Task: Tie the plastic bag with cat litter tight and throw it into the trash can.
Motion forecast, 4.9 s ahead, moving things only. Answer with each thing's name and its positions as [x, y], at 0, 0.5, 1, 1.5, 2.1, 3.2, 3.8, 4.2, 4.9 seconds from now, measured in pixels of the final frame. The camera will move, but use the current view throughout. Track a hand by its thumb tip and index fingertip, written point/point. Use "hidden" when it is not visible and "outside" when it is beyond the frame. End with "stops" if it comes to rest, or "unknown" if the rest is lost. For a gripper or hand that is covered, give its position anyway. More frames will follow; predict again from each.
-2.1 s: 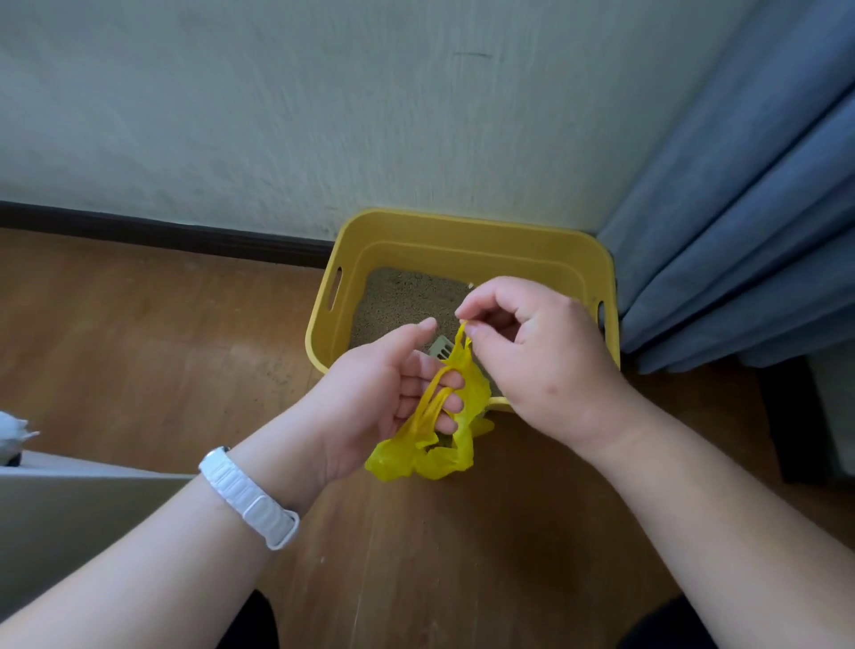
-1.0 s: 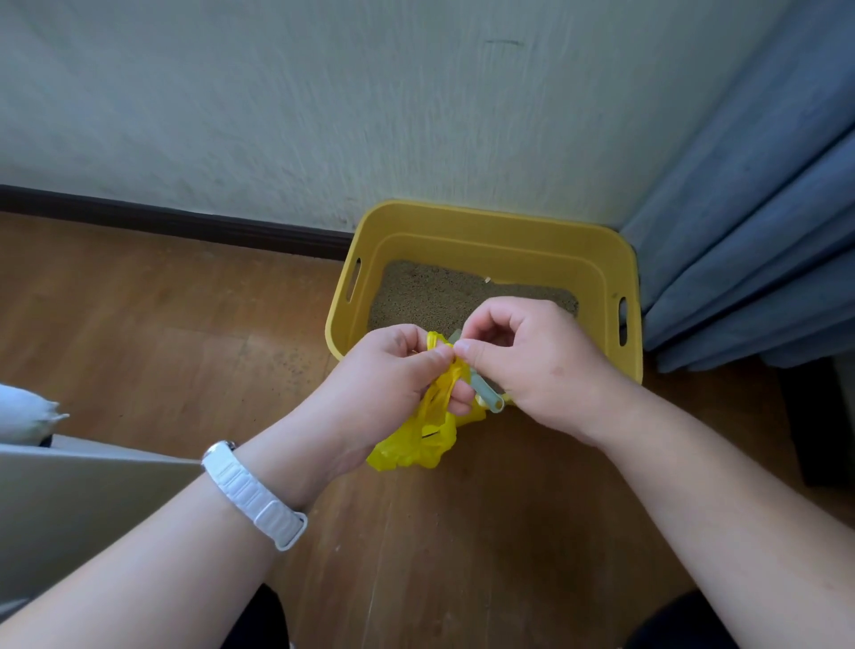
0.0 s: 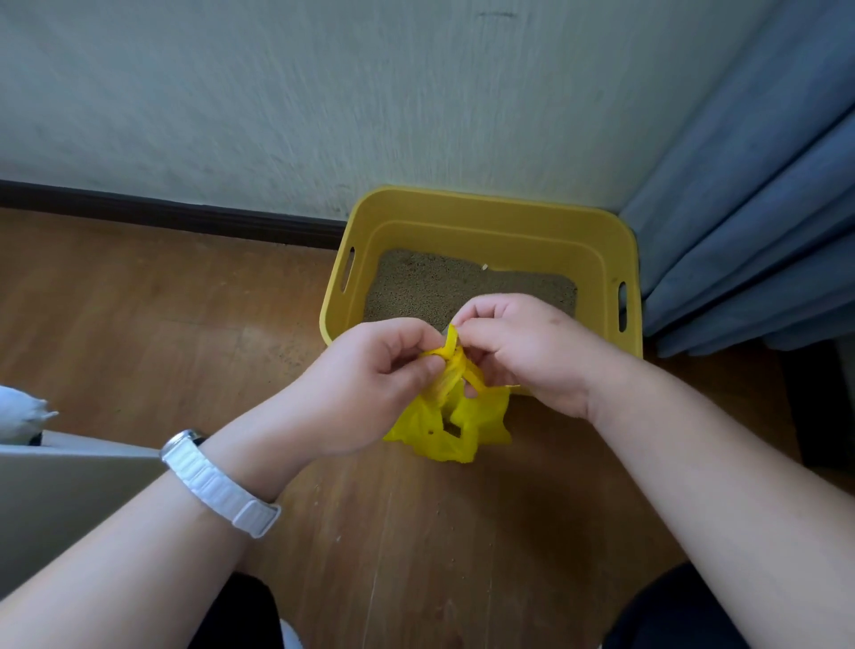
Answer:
yellow plastic bag: [450, 412] [476, 426] [406, 389] [431, 378] [415, 322] [426, 341] [451, 366] [442, 322] [508, 157]
left hand: [443, 361]/[453, 370] [432, 352]/[449, 366] [426, 327]/[440, 329] [406, 313]/[410, 324] [277, 306]/[284, 322] [431, 278]/[429, 268] [463, 281]/[460, 288] [437, 223]/[444, 228] outside
right hand: [455, 341]/[445, 346] [456, 369]/[457, 394] [430, 349]/[440, 367] [467, 306]/[462, 329] [612, 275]/[605, 294] [425, 262]/[424, 278] [441, 268]/[444, 275] [488, 244]/[480, 243] [488, 256]/[529, 200]

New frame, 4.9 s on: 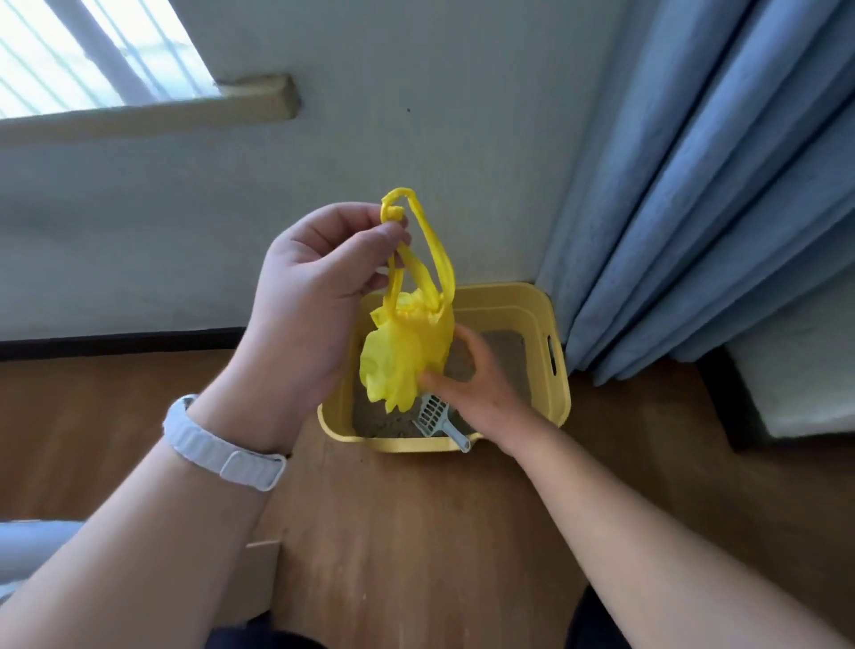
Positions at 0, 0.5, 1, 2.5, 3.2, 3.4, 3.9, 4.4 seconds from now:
right hand: [419, 373]/[443, 324] [578, 35]/[540, 83] unknown

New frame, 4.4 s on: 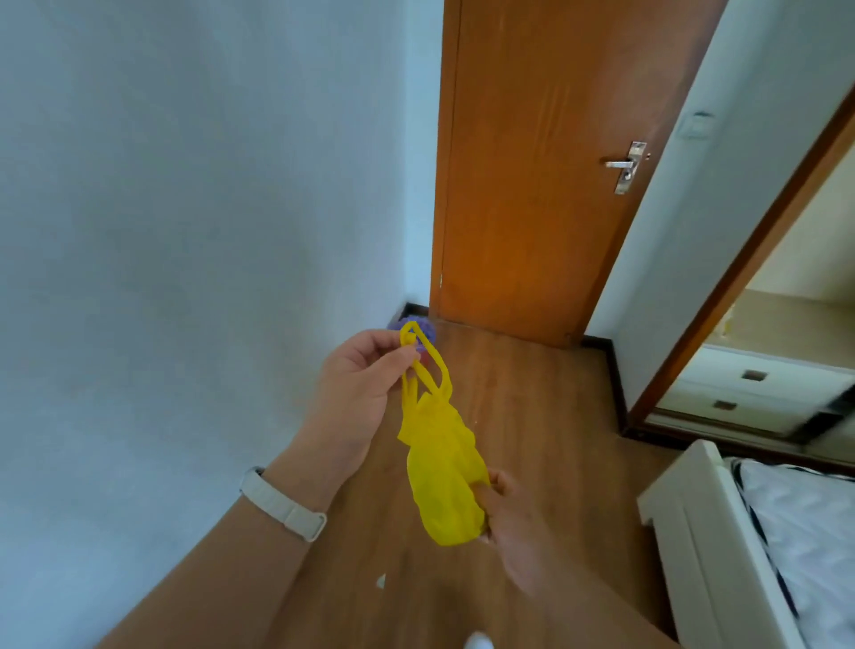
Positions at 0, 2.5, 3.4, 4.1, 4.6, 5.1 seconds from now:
yellow plastic bag: [444, 464] [448, 227] [427, 299] [410, 351] stops
left hand: [410, 351]/[418, 349] [447, 156]/[450, 151] [420, 250]/[423, 243] [409, 324]/[408, 326] [412, 305]/[407, 306] [410, 240]/[402, 252]
right hand: [468, 491]/[462, 487] [453, 209]/[453, 220] [434, 280]/[433, 287] [427, 322]/[427, 322] [429, 302]/[430, 303] [433, 247]/[434, 247]

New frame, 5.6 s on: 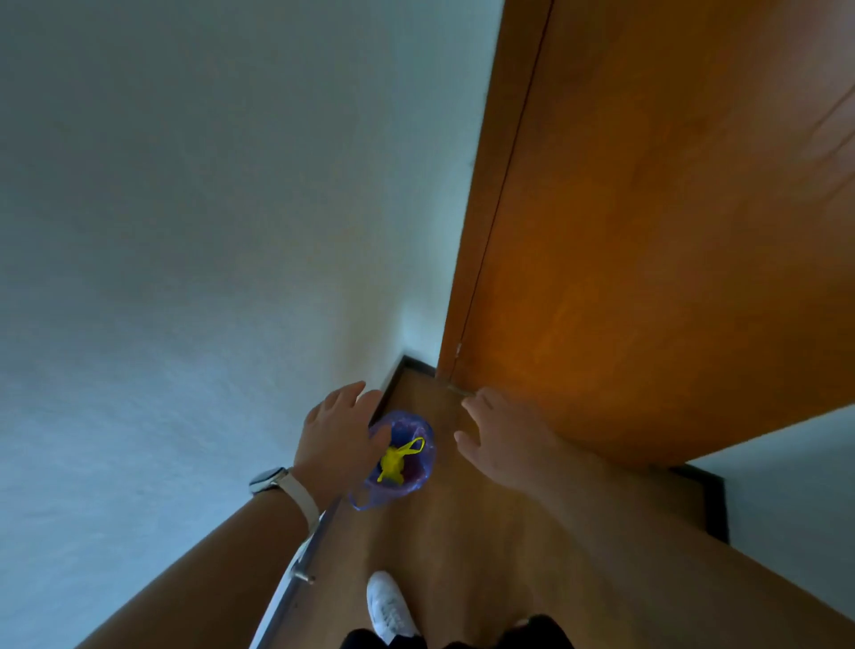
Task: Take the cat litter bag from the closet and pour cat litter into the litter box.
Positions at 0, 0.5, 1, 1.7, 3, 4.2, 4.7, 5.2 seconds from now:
left hand: [386, 426]/[378, 396] [668, 467]/[649, 414] outside outside outside outside outside outside
right hand: [455, 426]/[463, 398] [793, 534]/[786, 481] outside outside outside outside outside outside

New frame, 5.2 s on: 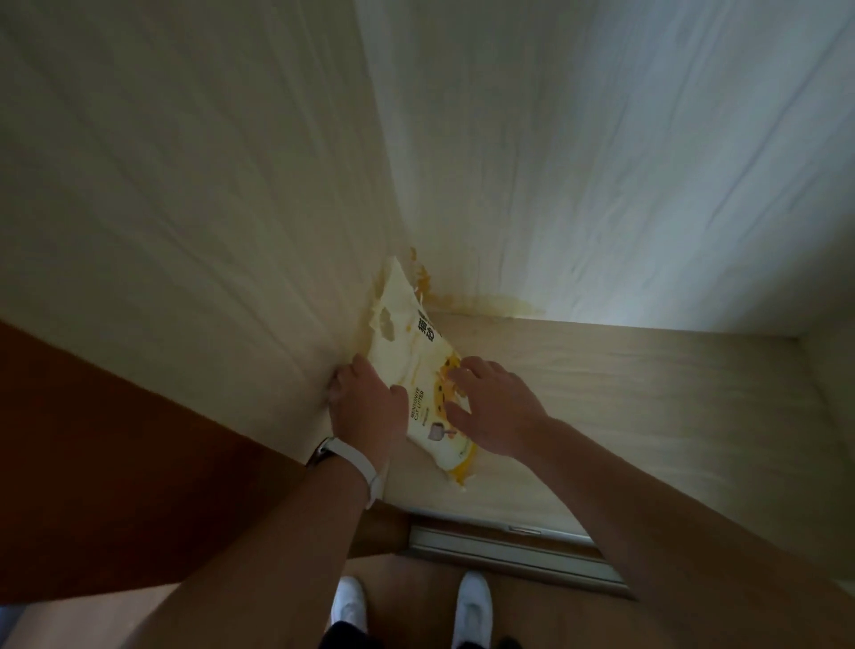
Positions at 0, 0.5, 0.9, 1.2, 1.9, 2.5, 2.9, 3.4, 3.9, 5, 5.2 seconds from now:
printed cat litter bag: [418, 379] [424, 386] [443, 394] [452, 450] [475, 485] [503, 459] [479, 546] outside outside outside outside
left hand: [390, 388]/[363, 367] [390, 390]/[385, 394] [433, 404]/[436, 387] [419, 469]/[437, 436] [424, 459]/[433, 455] [430, 402]/[424, 424] [397, 479]/[368, 519] outside outside outside outside
right hand: [445, 401]/[449, 371] [453, 395]/[456, 367] [460, 387]/[452, 337] [485, 396]/[434, 350] [571, 377]/[569, 366] [634, 420]/[666, 447] [626, 534]/[669, 580] outside outside outside outside

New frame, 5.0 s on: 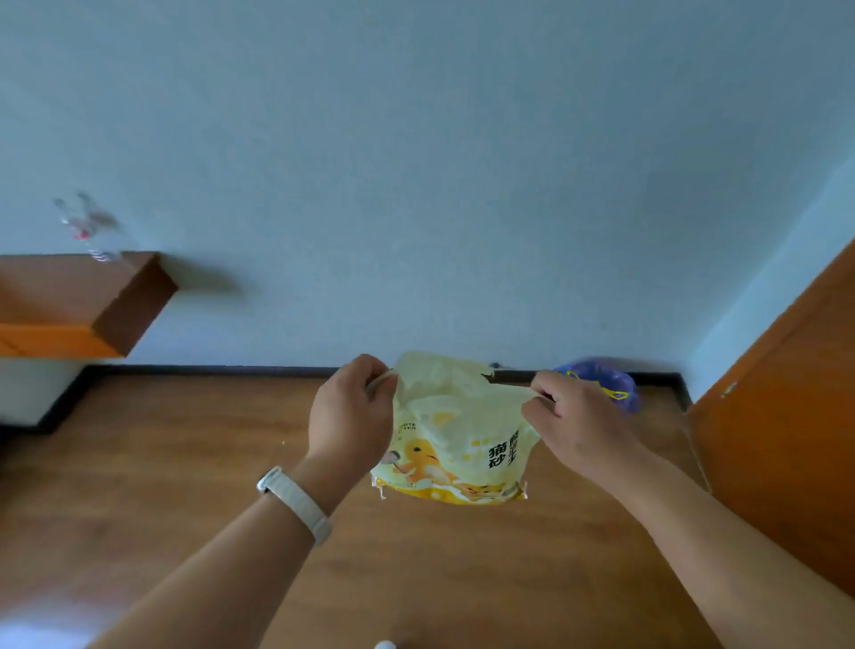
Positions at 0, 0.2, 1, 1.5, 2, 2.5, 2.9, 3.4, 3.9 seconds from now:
printed cat litter bag: [454, 432] [373, 429] [62, 428] outside outside outside outside outside outside
left hand: [386, 374]/[387, 385] [291, 392]/[293, 405] outside outside outside outside outside outside outside
right hand: [536, 401]/[556, 414] [449, 377]/[465, 383] [146, 368]/[151, 375] [41, 355]/[47, 357] outside outside outside outside outside

